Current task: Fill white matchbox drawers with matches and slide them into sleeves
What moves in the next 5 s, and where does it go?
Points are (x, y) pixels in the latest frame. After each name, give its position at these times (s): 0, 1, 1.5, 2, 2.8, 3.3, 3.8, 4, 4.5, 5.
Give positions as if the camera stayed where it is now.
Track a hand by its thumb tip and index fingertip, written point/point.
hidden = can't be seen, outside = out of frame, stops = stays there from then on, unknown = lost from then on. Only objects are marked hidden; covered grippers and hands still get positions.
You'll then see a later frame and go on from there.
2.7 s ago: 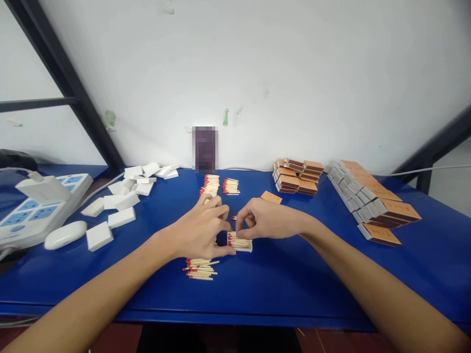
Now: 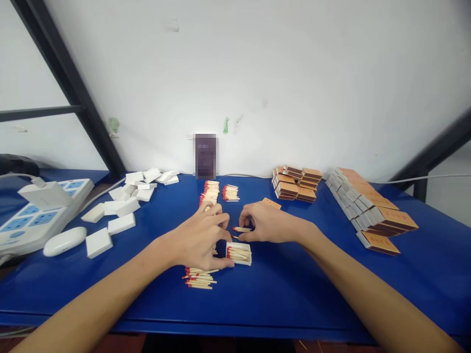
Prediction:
small bunch of red-tipped matches: (242, 229) (240, 228) (242, 227) (246, 227) (237, 241) stops
right hand: (241, 237)/(244, 231) (247, 229)/(244, 232) (248, 229)/(244, 230) (251, 230)/(245, 229) (240, 244)/(237, 245) (249, 246)/(247, 247) (246, 248)/(247, 248) (243, 250)/(247, 250) (242, 245)/(247, 244) (243, 242)/(245, 240)

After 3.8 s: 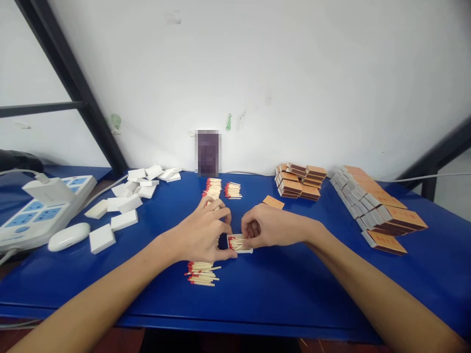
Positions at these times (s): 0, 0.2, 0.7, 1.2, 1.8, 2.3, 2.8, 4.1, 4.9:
red-tipped match: hidden hidden hidden hidden (233, 199) (234, 199) (236, 213) (240, 217) (240, 217)
red-tipped match: hidden hidden hidden hidden hidden hidden hidden (234, 204) (238, 213)
right hand: (248, 246)/(250, 246) (245, 248)/(249, 248) (245, 243)/(249, 242) (245, 240)/(247, 238) (236, 200)/(233, 201) (238, 199)/(236, 201) (241, 213)/(242, 217) (239, 204)/(240, 208) (242, 216)/(243, 216)

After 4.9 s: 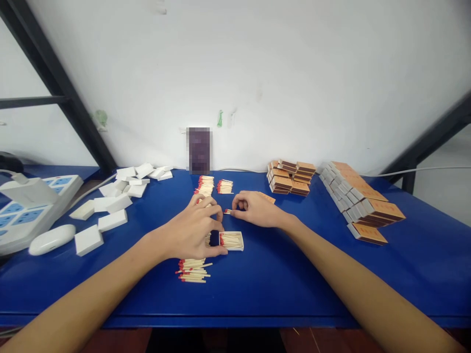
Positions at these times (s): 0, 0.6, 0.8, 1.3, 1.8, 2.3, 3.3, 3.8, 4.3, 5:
red-tipped match: hidden hidden hidden (226, 192) (225, 192) (228, 202) (232, 210) hidden hidden hidden
red-tipped match: hidden hidden hidden hidden hidden hidden hidden (225, 192) (227, 201) (229, 207)
right hand: (234, 213)/(235, 213) (231, 201)/(229, 200) (230, 196)/(226, 194) (228, 194)/(227, 197) (226, 192)/(226, 195) (233, 201)/(233, 205) (230, 196)/(226, 194) (228, 193)/(226, 194) (231, 197)/(230, 201) (236, 207)/(236, 211)

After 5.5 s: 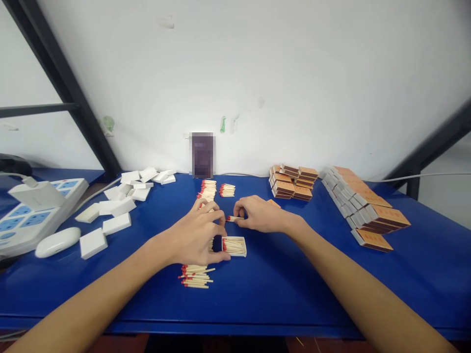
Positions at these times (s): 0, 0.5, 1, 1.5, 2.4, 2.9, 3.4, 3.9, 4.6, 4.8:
small bunch of red-tipped matches: (235, 219) (235, 221) (236, 221) (238, 221) (237, 219) (238, 218) (235, 224) (234, 237) (234, 242) (234, 242)
right hand: (237, 221)/(237, 220) (239, 223)/(239, 225) (241, 222)/(239, 222) (242, 224)/(241, 223) (242, 223)/(237, 222) (243, 224)/(239, 222) (243, 229)/(239, 229) (243, 245)/(243, 244) (235, 226)/(242, 233) (232, 220)/(247, 230)

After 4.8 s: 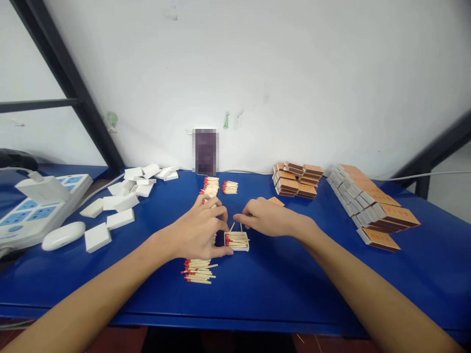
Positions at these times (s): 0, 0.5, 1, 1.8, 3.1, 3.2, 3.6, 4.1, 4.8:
red-tipped match: (231, 228) (232, 229) (236, 233) (237, 237) hidden hidden hidden hidden hidden
right hand: (235, 217)/(251, 228) (234, 228)/(248, 228) (246, 236)/(244, 238) (242, 241)/(243, 238) (233, 213)/(235, 212) (234, 200)/(232, 197) (232, 195)/(229, 192) (232, 193)/(231, 194) (235, 200)/(233, 199)

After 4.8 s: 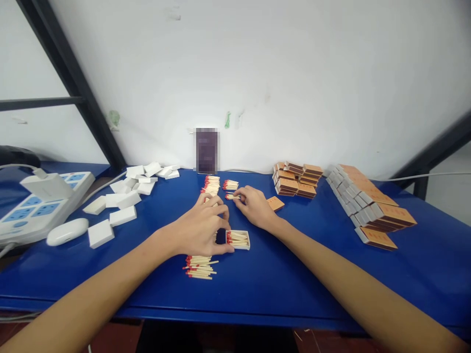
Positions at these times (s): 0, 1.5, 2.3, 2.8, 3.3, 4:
small bunch of red-tipped matches: (232, 196) (232, 198) (232, 197) (232, 198) (233, 200) (237, 216)
right hand: (235, 198)/(233, 197) (238, 200)/(237, 204) (237, 199)/(233, 202) (238, 198)/(234, 201) (238, 200)/(236, 204) (242, 216)/(244, 220)

